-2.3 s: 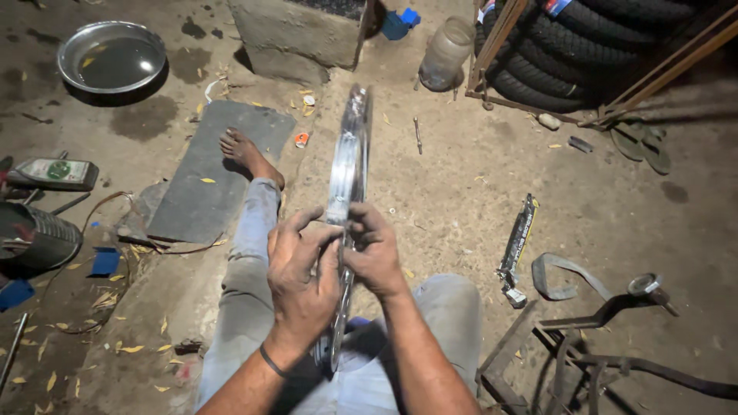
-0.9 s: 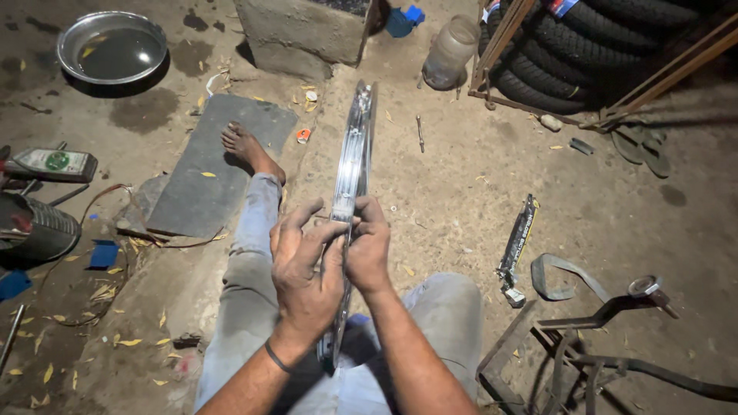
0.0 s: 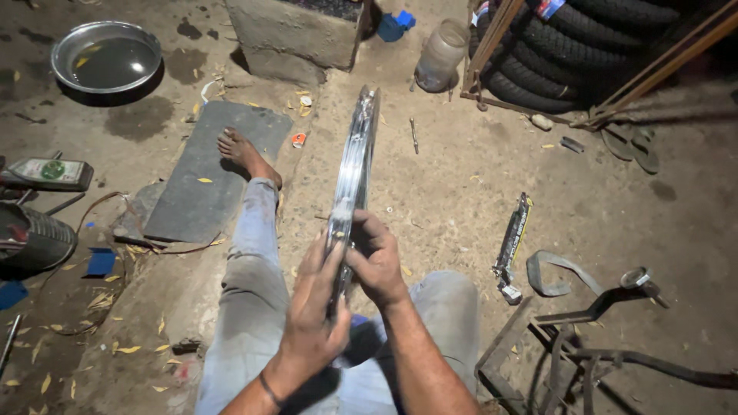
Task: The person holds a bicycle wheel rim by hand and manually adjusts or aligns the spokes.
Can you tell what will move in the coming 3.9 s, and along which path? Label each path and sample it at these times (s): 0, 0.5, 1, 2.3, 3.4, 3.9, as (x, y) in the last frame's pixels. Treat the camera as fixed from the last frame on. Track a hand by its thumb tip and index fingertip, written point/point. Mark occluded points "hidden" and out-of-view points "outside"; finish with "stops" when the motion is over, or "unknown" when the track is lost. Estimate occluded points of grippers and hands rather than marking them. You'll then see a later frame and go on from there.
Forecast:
chrome spoked bicycle wheel: (346, 205) (361, 203) (355, 202) (356, 206) (358, 203) (360, 201)
left hand: (339, 295)/(337, 242) (344, 288)/(349, 226) (339, 278)/(343, 209) (345, 287)/(349, 216) (339, 288)/(344, 219) (336, 302)/(342, 245)
right hand: (344, 251)/(347, 217) (357, 237)/(361, 232) (358, 234)/(356, 216) (338, 225)/(337, 209) (333, 219)/(334, 207) (346, 222)/(359, 223)

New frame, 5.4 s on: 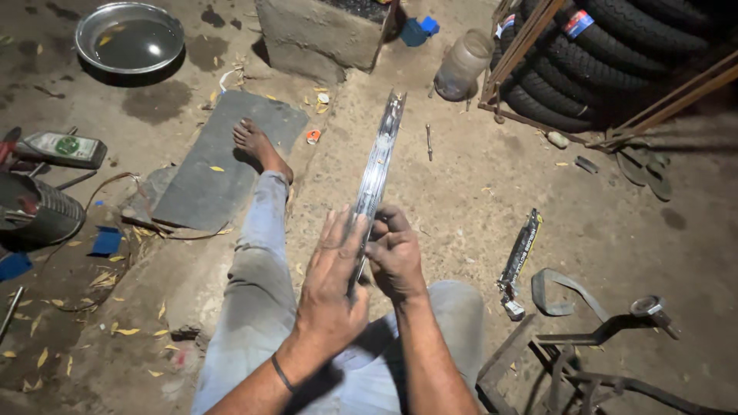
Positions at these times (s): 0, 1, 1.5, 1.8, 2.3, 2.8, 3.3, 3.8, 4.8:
chrome spoked bicycle wheel: (368, 205) (378, 207) (382, 206) (380, 207) (388, 209) (370, 205) (365, 200) (375, 206) (381, 208)
left hand: (352, 284)/(361, 216) (357, 289)/(372, 222) (357, 291)/(374, 226) (358, 290)/(371, 226) (356, 316)/(371, 257) (345, 303)/(354, 234) (345, 285)/(357, 217) (346, 292)/(363, 225) (353, 288)/(373, 227)
right hand: (362, 242)/(367, 219) (358, 238)/(371, 224) (360, 230)/(369, 223) (363, 237)/(374, 221) (368, 227)/(380, 218) (372, 222)/(383, 219) (368, 236)/(371, 219) (374, 240)/(364, 225) (360, 243)/(359, 214)

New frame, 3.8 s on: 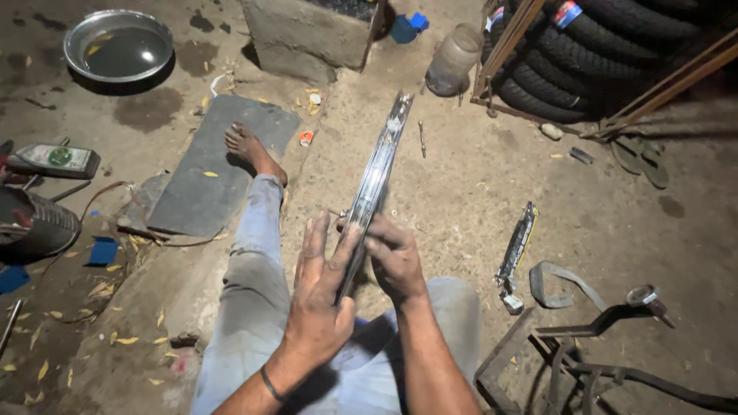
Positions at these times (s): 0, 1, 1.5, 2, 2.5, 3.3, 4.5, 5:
left hand: (340, 294)/(353, 227) (346, 290)/(363, 229) (352, 294)/(368, 227) (353, 294)/(366, 225) (351, 298)/(368, 225) (350, 285)/(358, 220) (357, 271)/(366, 228) (359, 271)/(371, 228)
right hand: (367, 241)/(356, 227) (353, 245)/(351, 215) (369, 245)/(384, 243) (372, 249)/(372, 211) (371, 230)/(378, 233) (372, 254)/(360, 232) (353, 227)/(366, 208) (377, 258)/(381, 244)

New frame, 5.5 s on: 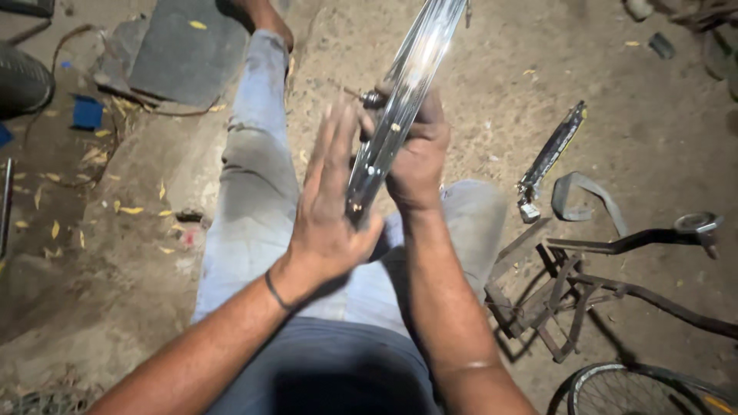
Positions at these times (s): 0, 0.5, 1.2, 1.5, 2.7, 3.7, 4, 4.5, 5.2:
chrome spoked bicycle wheel: (401, 110) (392, 96) (411, 90) (396, 96) (408, 94) (410, 66) (414, 85) (424, 96) (427, 111)
left hand: (373, 203)/(344, 119) (368, 201)/(387, 105) (378, 199)/(395, 115) (375, 193)/(390, 101) (387, 194)/(397, 95) (391, 175)/(396, 106) (385, 186)/(397, 114) (400, 197)/(410, 126) (392, 200)/(423, 138)
right hand: (367, 119)/(394, 84) (386, 129)/(402, 120) (398, 150)/(393, 128) (406, 141)/(396, 117) (378, 130)/(389, 99) (389, 131)/(406, 111) (415, 150)/(422, 124) (409, 150)/(397, 100) (430, 165)/(417, 123)

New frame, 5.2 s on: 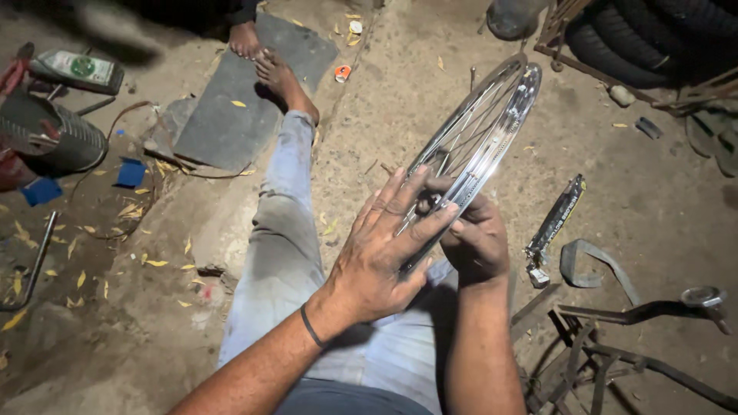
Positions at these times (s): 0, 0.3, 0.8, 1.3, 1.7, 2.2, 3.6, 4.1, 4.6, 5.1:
chrome spoked bicycle wheel: (455, 179) (454, 172) (446, 170) (442, 173) (420, 173) (437, 164) (447, 162) (443, 160) (437, 166) (428, 177)
left hand: (421, 259)/(455, 205) (420, 252)/(448, 198) (411, 257)/(438, 197) (414, 257)/(434, 194) (395, 260)/(412, 186) (411, 248)/(432, 177) (410, 252)/(440, 181) (407, 256)/(437, 183) (402, 255)/(428, 185) (381, 287)/(401, 233)
right hand: (457, 226)/(444, 187) (433, 199)/(447, 191) (436, 219)/(444, 209) (420, 210)/(429, 216) (441, 209)/(468, 190) (431, 201)/(420, 178) (418, 200)/(437, 200) (415, 207)/(421, 163) (408, 201)/(427, 199) (413, 212)/(426, 207)

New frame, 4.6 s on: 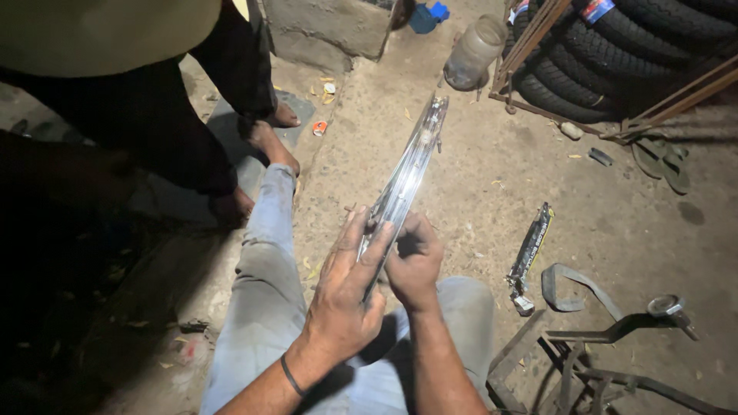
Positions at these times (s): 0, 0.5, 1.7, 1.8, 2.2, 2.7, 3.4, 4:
left hand: (371, 287)/(384, 222) (355, 320)/(366, 266) (371, 295)/(387, 225) (376, 296)/(393, 227) (373, 298)/(394, 230) (367, 294)/(378, 229) (370, 284)/(379, 208) (367, 291)/(378, 217)
right hand: (375, 238)/(392, 235) (380, 248)/(392, 242) (385, 235)/(400, 232) (378, 220)/(391, 213) (383, 226)/(399, 218) (380, 245)/(389, 247) (384, 235)/(378, 205) (388, 245)/(400, 226)

